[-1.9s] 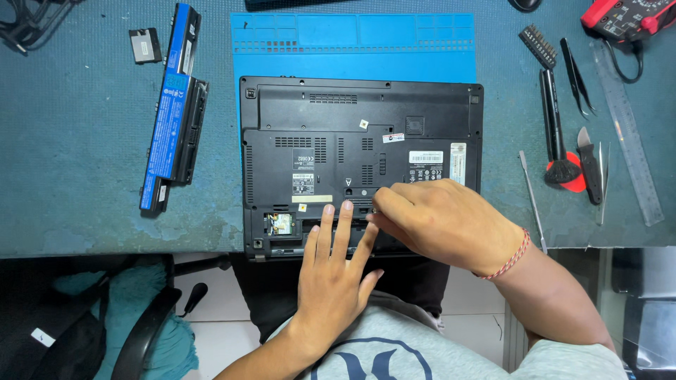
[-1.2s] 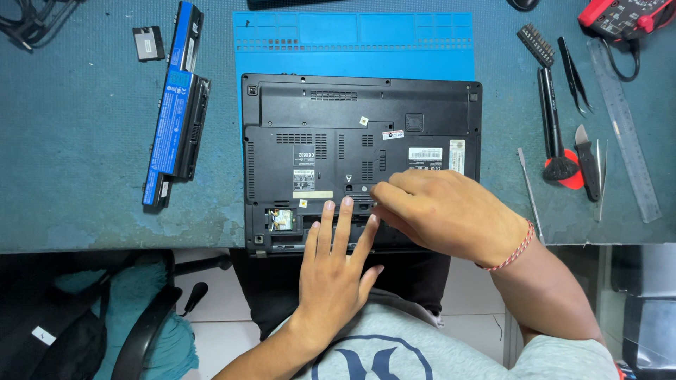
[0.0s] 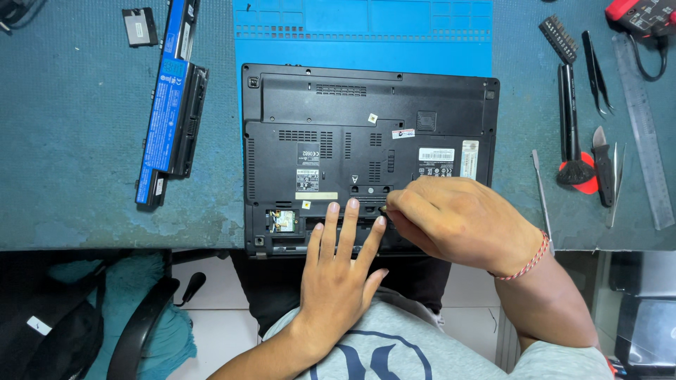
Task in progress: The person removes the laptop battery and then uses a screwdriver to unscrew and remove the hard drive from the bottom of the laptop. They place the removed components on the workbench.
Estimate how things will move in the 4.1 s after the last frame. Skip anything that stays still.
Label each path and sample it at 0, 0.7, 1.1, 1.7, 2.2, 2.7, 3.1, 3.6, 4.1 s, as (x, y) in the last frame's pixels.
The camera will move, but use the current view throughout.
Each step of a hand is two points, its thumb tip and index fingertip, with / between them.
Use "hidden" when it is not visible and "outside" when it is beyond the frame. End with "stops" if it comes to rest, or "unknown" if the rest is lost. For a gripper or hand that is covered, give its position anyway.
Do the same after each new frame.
black and red screwdriver with yellowish collar: (386, 210) (387, 210) hidden hidden hidden hidden hidden (390, 214) (416, 206)
right hand: (396, 209)/(400, 209) (386, 214)/(422, 218) (412, 223)/(387, 223) (405, 221)/(405, 227) (412, 217)/(400, 226) (383, 228)/(394, 215) (385, 218)/(402, 217) (399, 215)/(392, 209) (427, 196)/(423, 179)

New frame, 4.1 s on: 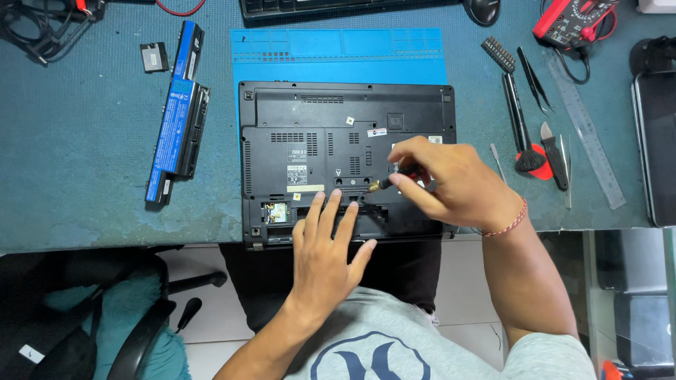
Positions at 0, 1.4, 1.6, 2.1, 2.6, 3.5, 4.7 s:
black and red screwdriver with yellowish collar: (389, 183) (387, 181) (386, 180) (384, 182) (400, 178) (479, 205) (469, 212)
left hand: (373, 240)/(355, 205) (340, 191)/(341, 185) (340, 193)/(341, 184) (338, 196)/(337, 189) (333, 195)/(332, 192) (435, 221)/(439, 222) (429, 225)/(431, 228)
right hand: (397, 173)/(392, 159) (402, 184)/(413, 176) (399, 182)/(409, 172) (397, 182)/(405, 172) (415, 175)/(424, 159) (485, 193)/(498, 196) (486, 221)/(484, 226)

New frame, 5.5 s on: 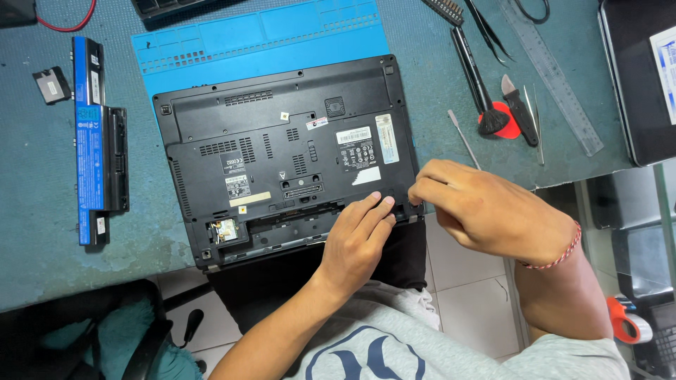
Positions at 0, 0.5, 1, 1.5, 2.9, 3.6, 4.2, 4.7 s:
right hand: (452, 207)/(419, 202) (425, 203)/(432, 181) (424, 193)/(445, 189) (425, 194)/(447, 186) (423, 215)/(423, 199) (421, 189)/(441, 193) (427, 195)/(434, 194) (432, 205)/(434, 202)

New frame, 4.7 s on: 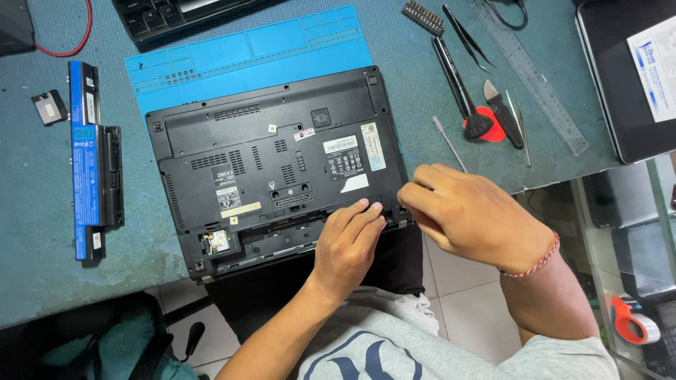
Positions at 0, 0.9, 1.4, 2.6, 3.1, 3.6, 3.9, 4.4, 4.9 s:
black and red screwdriver with yellowish collar: (408, 195) (416, 188) (403, 196) (298, 185) (298, 159) (298, 160) (299, 159) (300, 158) (306, 157)
tiny black screw: hidden (371, 211) (357, 220) hidden hidden hidden hidden hidden (130, 73)
left hand: (381, 219)/(381, 221) (372, 220)/(370, 220) (357, 226)/(350, 222) (197, 195)/(205, 196) (144, 64)/(141, 62) (141, 78)/(141, 66) (136, 73)/(140, 62) (128, 72)/(136, 70) (118, 70)/(134, 58)
right hand: (416, 210)/(417, 207) (421, 173)/(434, 173) (410, 180)/(424, 182) (295, 183)/(311, 177) (298, 156)/(314, 152) (303, 158)/(316, 153) (302, 157)/(318, 152) (304, 156)/(318, 151) (310, 154)/(326, 148)

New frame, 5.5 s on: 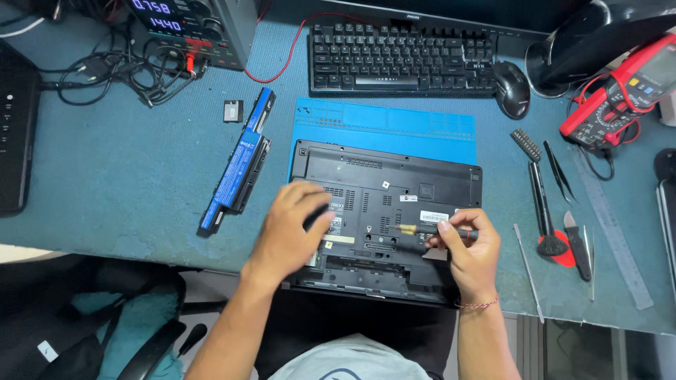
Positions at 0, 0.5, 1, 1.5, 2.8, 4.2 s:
black and red screwdriver with yellowish collar: (432, 230) (460, 240) (452, 257) (490, 261) (513, 304) (503, 301)
left hand: (331, 213)/(331, 199) (349, 256)/(347, 233) (389, 272)/(388, 264) (415, 276)/(415, 270) (453, 304)/(475, 287) (466, 307)/(482, 301)
right hand: (442, 220)/(449, 223) (470, 239)/(475, 244) (460, 256)/(468, 258) (497, 270)/(506, 266) (510, 292)/(521, 302) (512, 304)/(515, 311)

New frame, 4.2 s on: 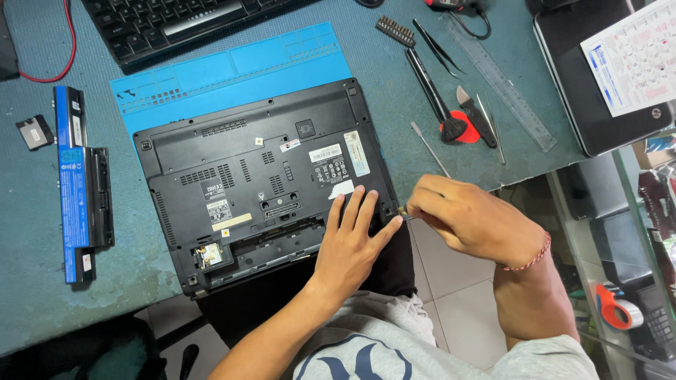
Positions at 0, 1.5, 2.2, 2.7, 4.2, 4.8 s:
right hand: (417, 211)/(423, 216) (409, 204)/(418, 201) (406, 209)/(416, 206) (403, 204)/(417, 197) (400, 205)/(414, 206) (403, 204)/(414, 196)

